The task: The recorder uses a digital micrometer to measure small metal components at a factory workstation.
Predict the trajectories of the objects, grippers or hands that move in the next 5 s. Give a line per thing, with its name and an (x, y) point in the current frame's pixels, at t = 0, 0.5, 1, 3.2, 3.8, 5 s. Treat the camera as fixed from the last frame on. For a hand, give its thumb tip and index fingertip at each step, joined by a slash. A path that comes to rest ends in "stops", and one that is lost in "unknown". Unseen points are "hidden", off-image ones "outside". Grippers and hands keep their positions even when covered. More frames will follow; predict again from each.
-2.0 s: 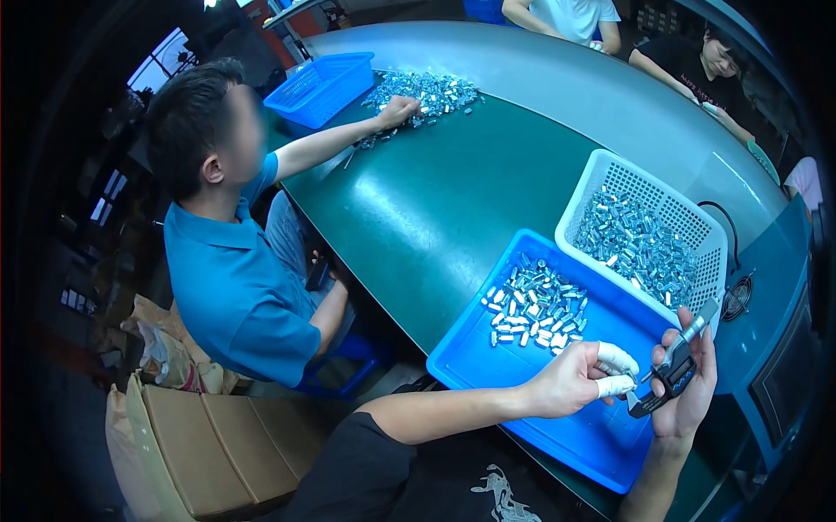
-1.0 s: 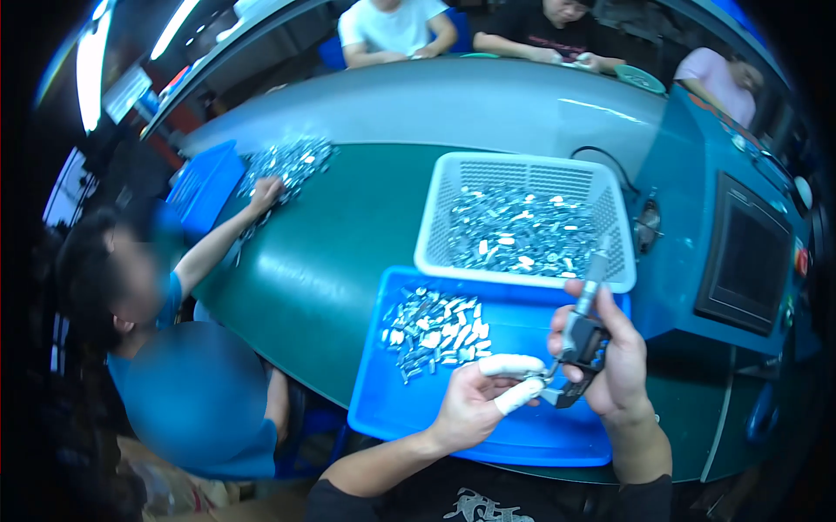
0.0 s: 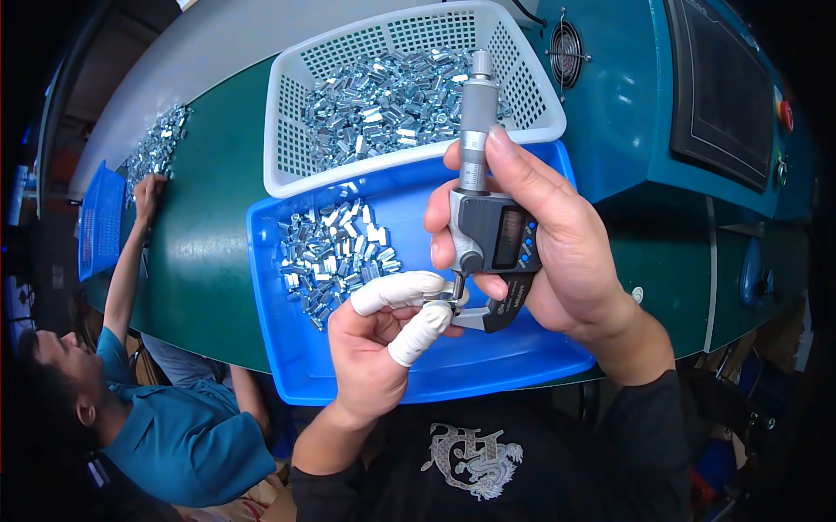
digital micrometer: (489, 232) (487, 225) (490, 212) (498, 206) (488, 214) (489, 213)
left hand: (440, 320)/(436, 280) (435, 318)/(430, 279) (421, 308)/(417, 270) (306, 177)/(290, 155) (339, 228)/(331, 217) (433, 299)/(432, 260)

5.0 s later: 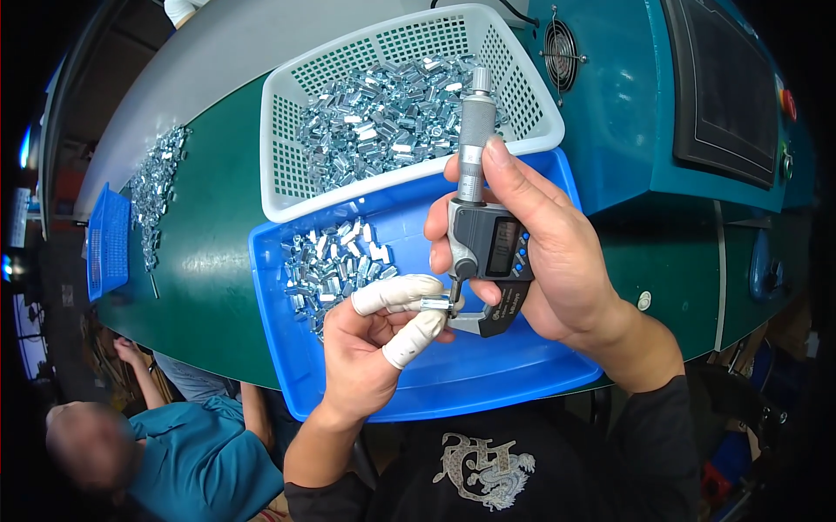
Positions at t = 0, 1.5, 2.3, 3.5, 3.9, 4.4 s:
digital micrometer: (486, 240) (475, 245) (474, 269) (538, 208) (506, 201) (498, 207)
left hand: (435, 324)/(433, 285) (380, 127)/(349, 143) (435, 85)/(414, 77) (460, 238)/(460, 222) (433, 270)/(438, 236) (438, 283)/(441, 247)
right hand: (506, 139)/(446, 167) (490, 157)/(435, 184) (490, 180)/(435, 199) (549, 124)/(492, 130) (540, 105)/(464, 124) (528, 111)/(462, 134)

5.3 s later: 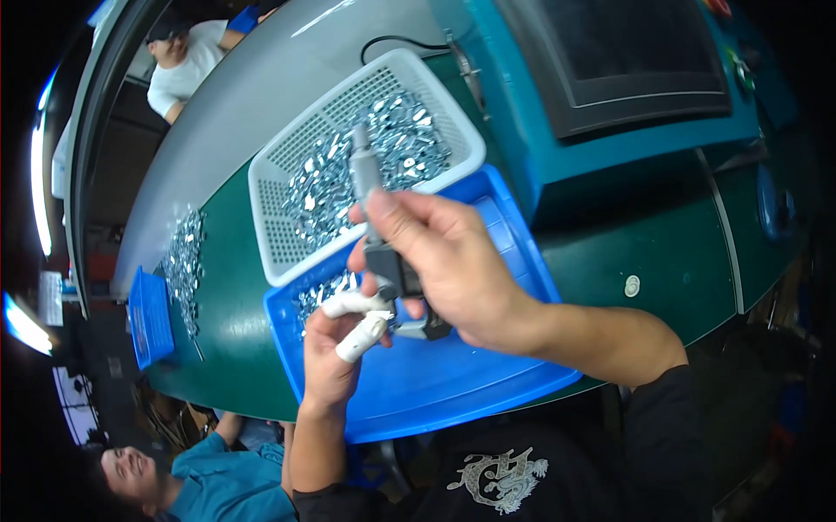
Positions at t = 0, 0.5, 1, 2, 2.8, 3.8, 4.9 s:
digital micrometer: (389, 261) (370, 298) (404, 275) (415, 259) (415, 260) (428, 249) (450, 226)
small silver metal part: hidden hidden hidden (387, 303) (394, 313) (408, 307) hidden
left hand: (374, 324)/(375, 299) (352, 272)/(340, 246) (365, 306)/(352, 290) (368, 312)/(381, 292) (377, 319)/(392, 299) (393, 314)/(407, 292) (392, 288)/(375, 282)
right hand: (377, 193)/(351, 223) (357, 234)/(329, 264) (385, 189)/(364, 217) (420, 162)/(374, 202) (417, 165)/(371, 202) (423, 164)/(397, 195) (429, 156)/(405, 165)

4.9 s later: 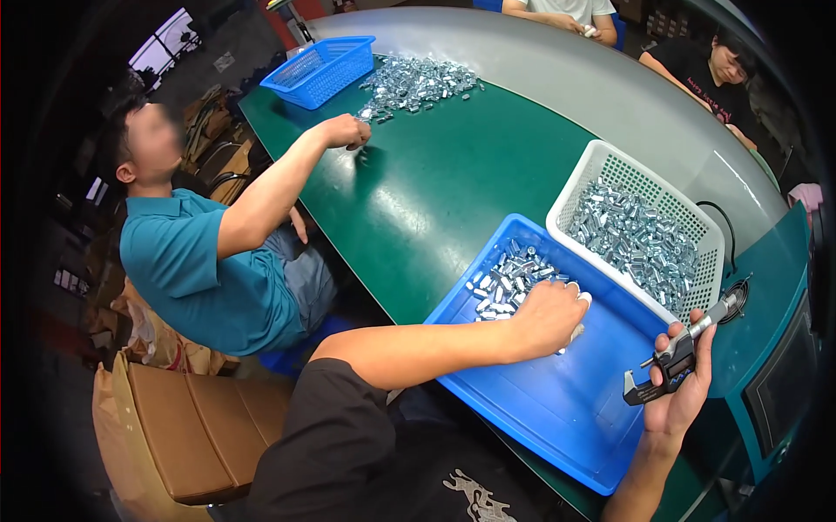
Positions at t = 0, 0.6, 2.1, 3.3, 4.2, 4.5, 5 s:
left hand: (580, 327)/(578, 311) (566, 321)/(565, 310) (616, 365)/(628, 355) (610, 361)/(624, 350) (576, 349)/(581, 330) (550, 352)/(556, 327) (561, 326)/(569, 312)

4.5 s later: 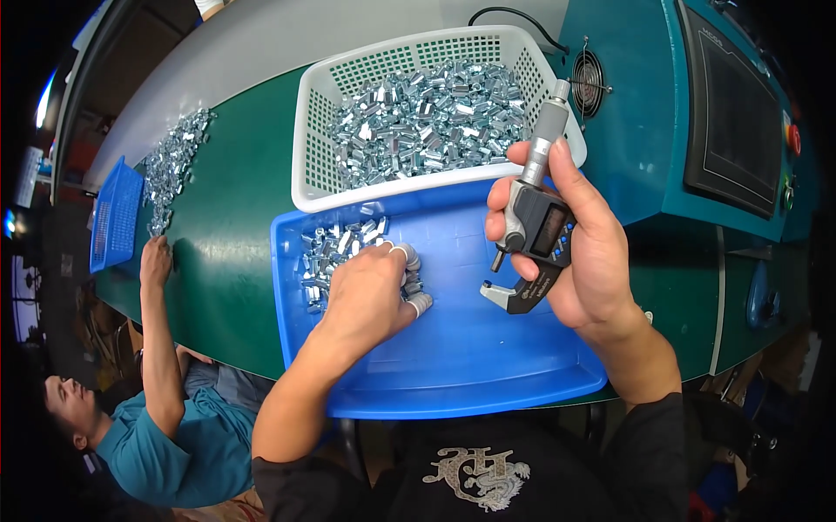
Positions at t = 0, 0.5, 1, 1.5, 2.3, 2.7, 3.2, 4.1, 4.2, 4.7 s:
small silver metal part: hidden hidden (424, 254) (464, 277) (465, 281) (468, 276) (474, 259) hidden hidden hidden
left hand: (419, 300)/(404, 273) (405, 271)/(402, 251) (424, 270)/(421, 247) (453, 288)/(458, 262) (456, 295)/(463, 263) (457, 292)/(464, 261) (472, 263)/(470, 243) (429, 272)/(418, 256) (423, 272)/(408, 253) (446, 284)/(444, 252)
right hand: (569, 142)/(510, 151) (569, 141)/(504, 155) (566, 144)/(503, 154) (567, 143)/(495, 146) (556, 144)/(495, 160) (555, 141)/(503, 163) (570, 148)/(515, 159) (573, 152)/(522, 154) (565, 149)/(514, 154) (558, 146)/(495, 160)

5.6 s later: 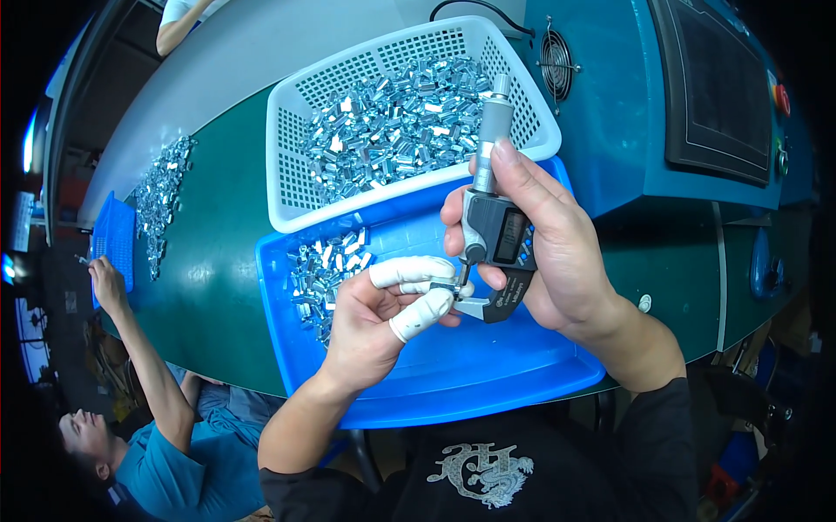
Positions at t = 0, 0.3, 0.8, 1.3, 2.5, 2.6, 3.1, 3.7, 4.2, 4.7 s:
digital micrometer: (495, 230) (521, 230) (516, 224) (513, 231) (506, 233) (501, 237) (507, 228) (499, 235) stops
small silver metal part: (448, 288) (477, 280) (467, 279) hidden hidden hidden hidden hidden hidden hidden
small silver metal part: hidden hidden hidden hidden (411, 250) (401, 257) (448, 284) stops
left hand: (444, 305)/(448, 268) (469, 296)/(478, 269) (468, 291)/(476, 262) (402, 229)/(384, 187) (418, 266)/(410, 243) (408, 272)/(400, 239) (437, 302)/(444, 266) (437, 305)/(443, 268) (438, 307)/(444, 267) (439, 296)/(443, 267)
right hand: (513, 142)/(468, 169) (538, 146)/(493, 173) (535, 142)/(491, 159) (533, 142)/(483, 163) (528, 144)/(471, 166) (522, 146)/(465, 166) (546, 135)/(469, 139) (533, 142)/(463, 152) (526, 140)/(475, 164) (519, 149)/(464, 161)

